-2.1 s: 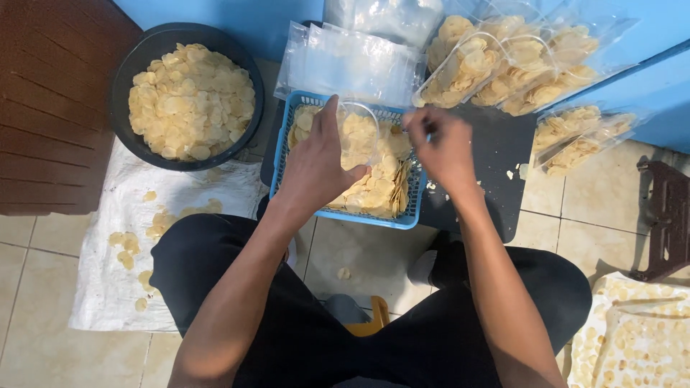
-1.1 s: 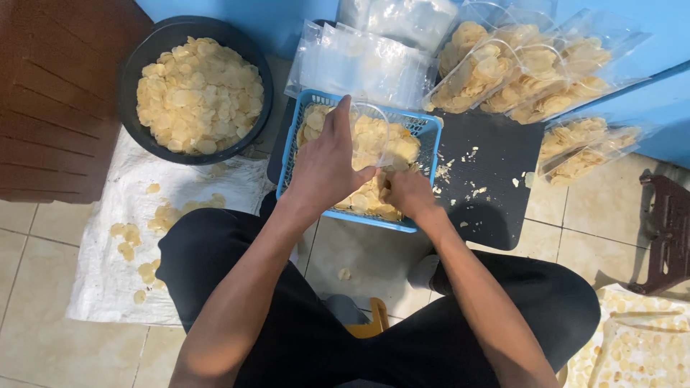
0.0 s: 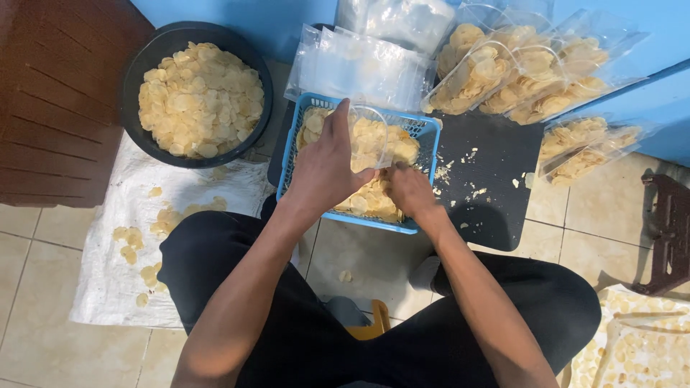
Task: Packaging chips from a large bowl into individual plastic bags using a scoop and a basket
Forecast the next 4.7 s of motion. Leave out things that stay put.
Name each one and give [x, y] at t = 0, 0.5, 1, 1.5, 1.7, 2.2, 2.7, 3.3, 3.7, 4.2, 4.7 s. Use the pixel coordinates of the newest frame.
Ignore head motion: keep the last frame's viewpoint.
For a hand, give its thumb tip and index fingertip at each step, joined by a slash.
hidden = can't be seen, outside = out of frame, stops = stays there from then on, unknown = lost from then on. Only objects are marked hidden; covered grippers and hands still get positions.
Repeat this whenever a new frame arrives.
clear plastic zip bag: [367, 139] [367, 139] [371, 141] [369, 138] [366, 136] [358, 127] [355, 124] [372, 143] [357, 125] stops
left hand: [369, 172]/[346, 99] [371, 172]/[347, 100] [375, 177]/[354, 102] [375, 170]/[346, 99] [376, 168]/[345, 97] [369, 158]/[331, 86] [371, 153]/[327, 80] [376, 177]/[353, 104] [371, 159]/[330, 84] stops
right hand: [389, 191]/[389, 176] [390, 183]/[395, 178] [422, 113]/[429, 86] [420, 133]/[415, 126] [383, 188]/[380, 175] [392, 179]/[392, 165] [397, 165]/[398, 161] [389, 129]/[399, 98] [385, 171]/[383, 165] [382, 182]/[377, 175] [375, 192]/[374, 186]

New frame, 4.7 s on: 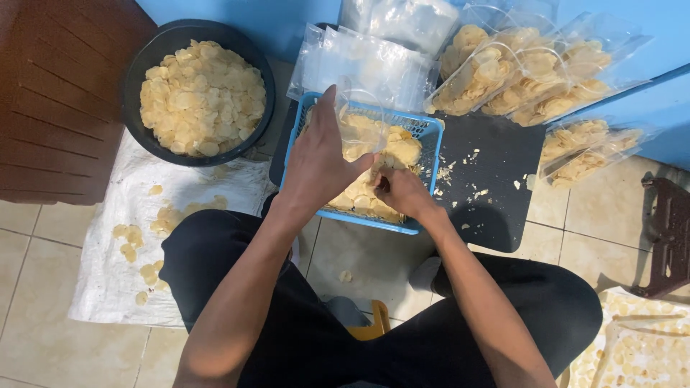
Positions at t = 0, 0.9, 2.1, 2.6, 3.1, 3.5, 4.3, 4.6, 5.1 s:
clear plastic zip bag: [360, 125] [362, 124] [358, 115] [360, 108] [349, 97] [373, 137] [379, 131] [380, 133] [385, 133]
left hand: [372, 155]/[334, 83] [373, 155]/[335, 85] [371, 151]/[327, 84] [367, 147]/[346, 66] [353, 138]/[337, 64] [363, 173]/[369, 95] [370, 165]/[371, 87] [373, 166]/[373, 88] [380, 167]/[379, 84]
right hand: [377, 192]/[376, 186] [386, 205]/[381, 200] [385, 157]/[381, 143] [381, 171]/[367, 152] [364, 187]/[353, 152] [417, 156]/[403, 145] [409, 151]/[402, 145] [410, 135]/[406, 132] [427, 107]/[423, 101]

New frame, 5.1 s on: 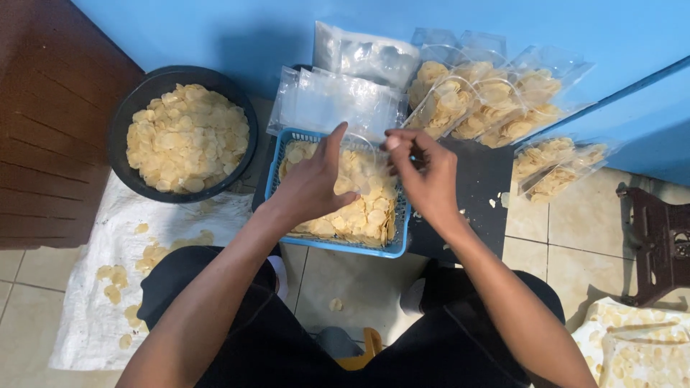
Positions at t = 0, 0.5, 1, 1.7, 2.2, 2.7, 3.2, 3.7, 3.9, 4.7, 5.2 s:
clear plastic zip bag: [356, 165] [353, 163] [352, 162] [353, 165] [337, 148] [335, 143] [342, 156] [350, 165] [351, 166] [342, 155] [345, 157]
small bunch of chips: hidden hidden hidden hidden hidden hidden hidden [400, 132] [375, 145] hidden hidden
left hand: [354, 196]/[347, 121] [352, 196]/[341, 124] [351, 197]/[341, 123] [349, 197]/[341, 120] [345, 181]/[318, 104] [352, 172]/[304, 107] [347, 189]/[315, 115] [351, 198]/[332, 123] [355, 201]/[338, 123] [349, 188]/[323, 114] [346, 188]/[325, 115]
right hand: [390, 140]/[387, 134] [376, 200]/[380, 197] [387, 167]/[383, 163] [374, 148]/[375, 138] [401, 138]/[398, 140] [377, 220]/[380, 200] [395, 178]/[394, 165] [396, 136]/[400, 130] [382, 150]/[380, 131] [381, 193]/[378, 181] [386, 171]/[382, 170]

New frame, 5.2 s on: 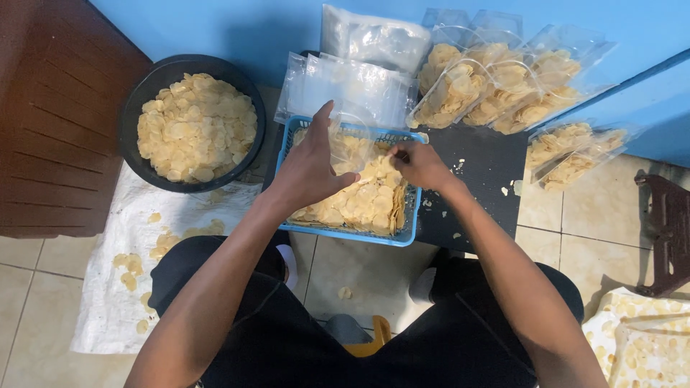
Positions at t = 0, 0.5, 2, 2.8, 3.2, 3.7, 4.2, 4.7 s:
right hand: [394, 159]/[390, 158] [399, 118]/[397, 112] [383, 210]/[383, 196] [384, 220]/[380, 206] [389, 180]/[388, 179] [396, 116]/[407, 93] [371, 159]/[369, 152] [373, 177]/[369, 166]

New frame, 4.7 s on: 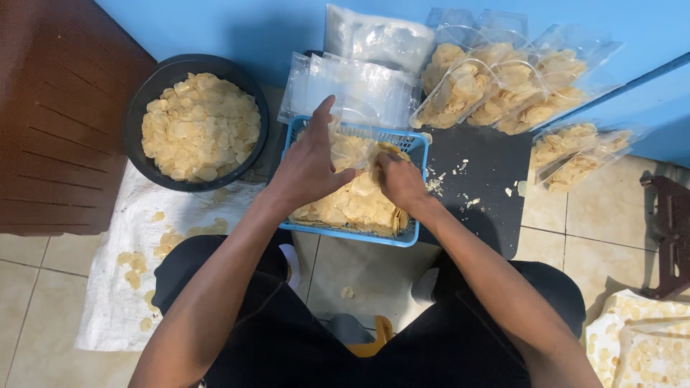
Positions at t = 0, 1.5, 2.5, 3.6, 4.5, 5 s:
left hand: [351, 170]/[332, 94] [354, 174]/[341, 100] [360, 176]/[346, 99] [350, 178]/[335, 101] stops
right hand: [377, 177]/[373, 165] [372, 198]/[377, 185] [411, 124]/[407, 99] [376, 113]/[376, 113] [386, 170]/[384, 165] [392, 155]/[392, 146]

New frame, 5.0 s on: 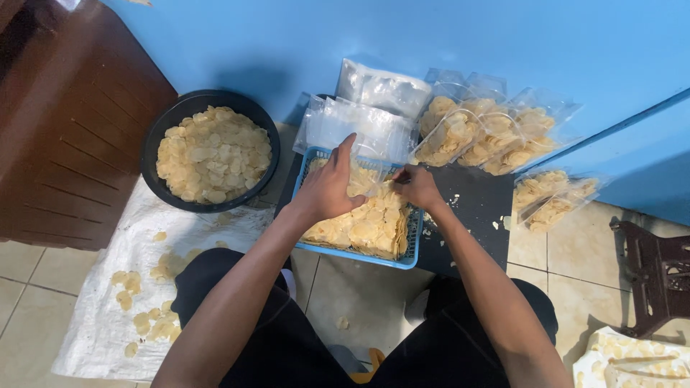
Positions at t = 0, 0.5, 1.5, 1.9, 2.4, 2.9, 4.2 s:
small bunch of chips: hidden hidden hidden hidden [418, 144] [384, 152] hidden
right hand: [393, 186]/[393, 179] [403, 146]/[413, 132] [383, 210]/[382, 199] [386, 219]/[386, 206] [409, 140]/[415, 141] [395, 149]/[391, 144] [395, 162]/[396, 161]

